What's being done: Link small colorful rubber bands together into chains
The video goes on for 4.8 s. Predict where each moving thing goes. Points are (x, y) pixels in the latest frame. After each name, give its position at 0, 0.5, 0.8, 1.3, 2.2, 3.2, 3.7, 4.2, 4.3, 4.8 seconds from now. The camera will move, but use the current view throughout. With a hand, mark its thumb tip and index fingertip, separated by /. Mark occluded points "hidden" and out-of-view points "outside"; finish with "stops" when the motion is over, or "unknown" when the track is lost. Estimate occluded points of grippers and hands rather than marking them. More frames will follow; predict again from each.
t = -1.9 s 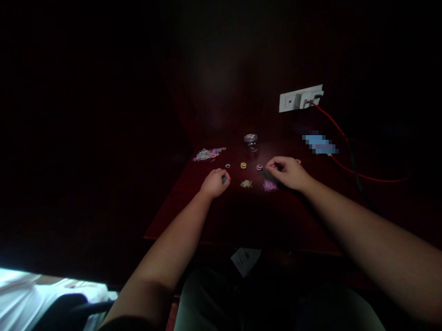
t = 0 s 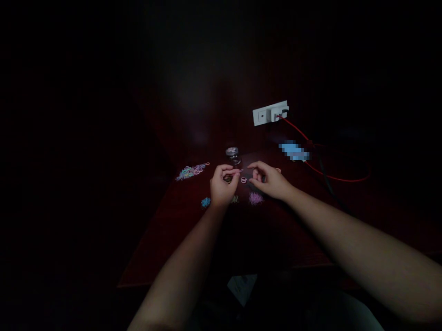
thin pink rubber band: (240, 171) (247, 179) (248, 180) (248, 181) (249, 181) (289, 184) (290, 185) hidden hidden hidden
left hand: (236, 174)/(231, 169) (244, 181)/(242, 175) (244, 181)/(244, 176) (245, 182)/(244, 179) (245, 184)/(244, 180) (242, 185)/(240, 182) (243, 188)/(242, 185) (243, 189)/(244, 187) (244, 190)/(244, 188) (245, 192)/(246, 192)
right hand: (250, 180)/(247, 171) (250, 179)/(248, 180) (250, 180)/(250, 181) (251, 182)/(253, 185) (251, 182)/(252, 183) (292, 183)/(291, 182) (293, 186)/(292, 185) (290, 180)/(289, 180) (288, 181)/(287, 180) (286, 176)/(285, 176)

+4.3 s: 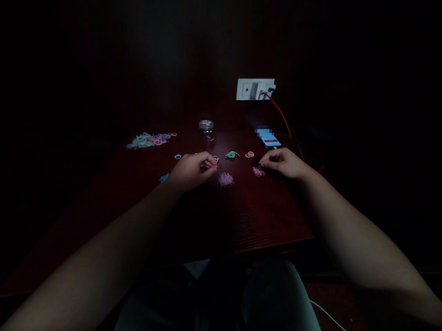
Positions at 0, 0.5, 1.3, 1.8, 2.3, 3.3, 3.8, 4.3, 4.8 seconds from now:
thin purple rubber band: hidden hidden hidden hidden hidden hidden hidden (153, 145) (220, 167)
left hand: (214, 169)/(216, 167) (216, 172)/(217, 172) (211, 168)/(212, 166) (206, 161)/(206, 161) (142, 159)/(147, 158) (148, 150)/(150, 144) (146, 150)/(147, 146) (155, 148)/(148, 143) (223, 167)/(214, 159)
right hand: (261, 164)/(260, 164) (259, 159)/(258, 160) (228, 167)/(219, 169) (222, 172)/(224, 175) (228, 159)/(227, 162) (225, 162)/(224, 163) (225, 162)/(225, 162) (224, 163)/(224, 164) (227, 159)/(223, 157)

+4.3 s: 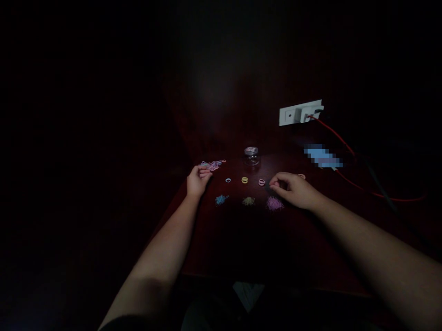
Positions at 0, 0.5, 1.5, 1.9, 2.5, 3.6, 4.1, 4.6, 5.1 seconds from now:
thin purple rubber band: (211, 172) (268, 191) (272, 195) stops
left hand: (213, 174)/(208, 170) (271, 192)/(262, 184) (271, 199)/(261, 191) (268, 200)/(263, 192) (268, 195)/(264, 192) (268, 196)/(264, 193) (267, 196)/(263, 193) (268, 198)/(265, 194) (269, 199)/(267, 189)
right hand: (272, 187)/(272, 188) (275, 185)/(270, 182) (275, 192)/(275, 193) (277, 190)/(277, 191) (276, 195)/(278, 195) (274, 192)/(277, 195) (273, 193)/(274, 194) (275, 190)/(275, 192) (273, 194)/(273, 196)

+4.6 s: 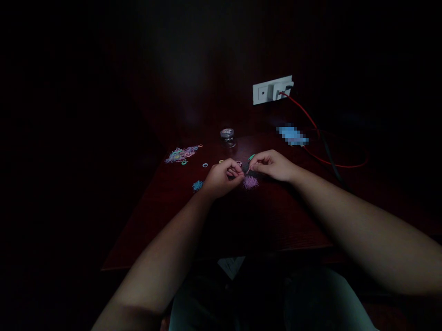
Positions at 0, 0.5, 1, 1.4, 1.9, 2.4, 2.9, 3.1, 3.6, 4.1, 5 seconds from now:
thin purple rubber band: (247, 172) (247, 173) (246, 171) (254, 162) (249, 168) (249, 170) (249, 170) (248, 171) (254, 173) (253, 180) hidden
left hand: (244, 177)/(241, 174) (245, 178)/(243, 169) (245, 177)/(243, 169) (245, 176)/(242, 170) (246, 174)/(246, 169) (246, 174)/(247, 175) (246, 175)/(246, 174) (246, 175)/(246, 175) (246, 178)/(246, 178) (245, 177)/(246, 177) (230, 168)/(231, 166)
right hand: (250, 169)/(251, 171) (249, 173)/(249, 175) (248, 169)/(247, 170) (253, 157)/(256, 160) (250, 166)/(252, 166) (249, 168)/(251, 167) (249, 170)/(252, 167) (250, 168)/(252, 167) (254, 168)/(255, 169) (256, 178)/(257, 179) (254, 173)/(256, 174)

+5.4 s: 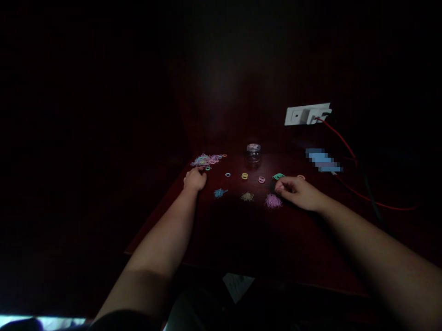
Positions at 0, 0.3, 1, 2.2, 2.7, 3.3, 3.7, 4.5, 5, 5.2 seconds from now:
thick green rubber band: (207, 168) (209, 169) (211, 169) (272, 175) (271, 180) (271, 181) (274, 180) (277, 180) (275, 179) (273, 180)
left hand: (205, 173)/(203, 169) (211, 173)/(211, 169) (212, 171)/(210, 169) (272, 177)/(264, 176) (270, 182)/(269, 181) (268, 183)/(268, 182) (269, 183)/(269, 182) (272, 183)/(277, 178) (270, 181)/(272, 177) (269, 182)/(273, 178)
right hand: (277, 192)/(279, 195) (277, 192)/(279, 194) (278, 190)/(281, 192) (272, 179)/(269, 182) (273, 182)/(272, 184) (273, 185)/(274, 186) (273, 184)/(274, 184) (275, 181)/(280, 184) (275, 183)/(275, 182) (276, 182)/(275, 183)

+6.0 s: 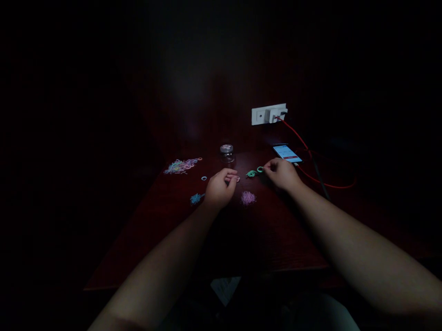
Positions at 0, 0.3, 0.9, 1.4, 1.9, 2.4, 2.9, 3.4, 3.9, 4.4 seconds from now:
thin yellow rubber band: hidden hidden hidden hidden hidden hidden hidden hidden (211, 167) (221, 181)
left hand: (235, 177)/(237, 174) (234, 176)/(237, 177) (233, 175)/(235, 177) (233, 176)/(235, 179) (180, 172)/(184, 172) (185, 180)/(185, 176) (183, 176)/(183, 172) (178, 174)/(178, 173) (207, 170)/(204, 167) (220, 182)/(217, 177)
right hand: (264, 167)/(265, 170) (258, 168)/(259, 171) (263, 164)/(264, 166) (260, 175)/(256, 171) (269, 170)/(264, 163) (263, 169)/(261, 165) (263, 168)/(260, 163) (262, 168)/(260, 163) (246, 178)/(245, 172) (243, 178)/(240, 171)

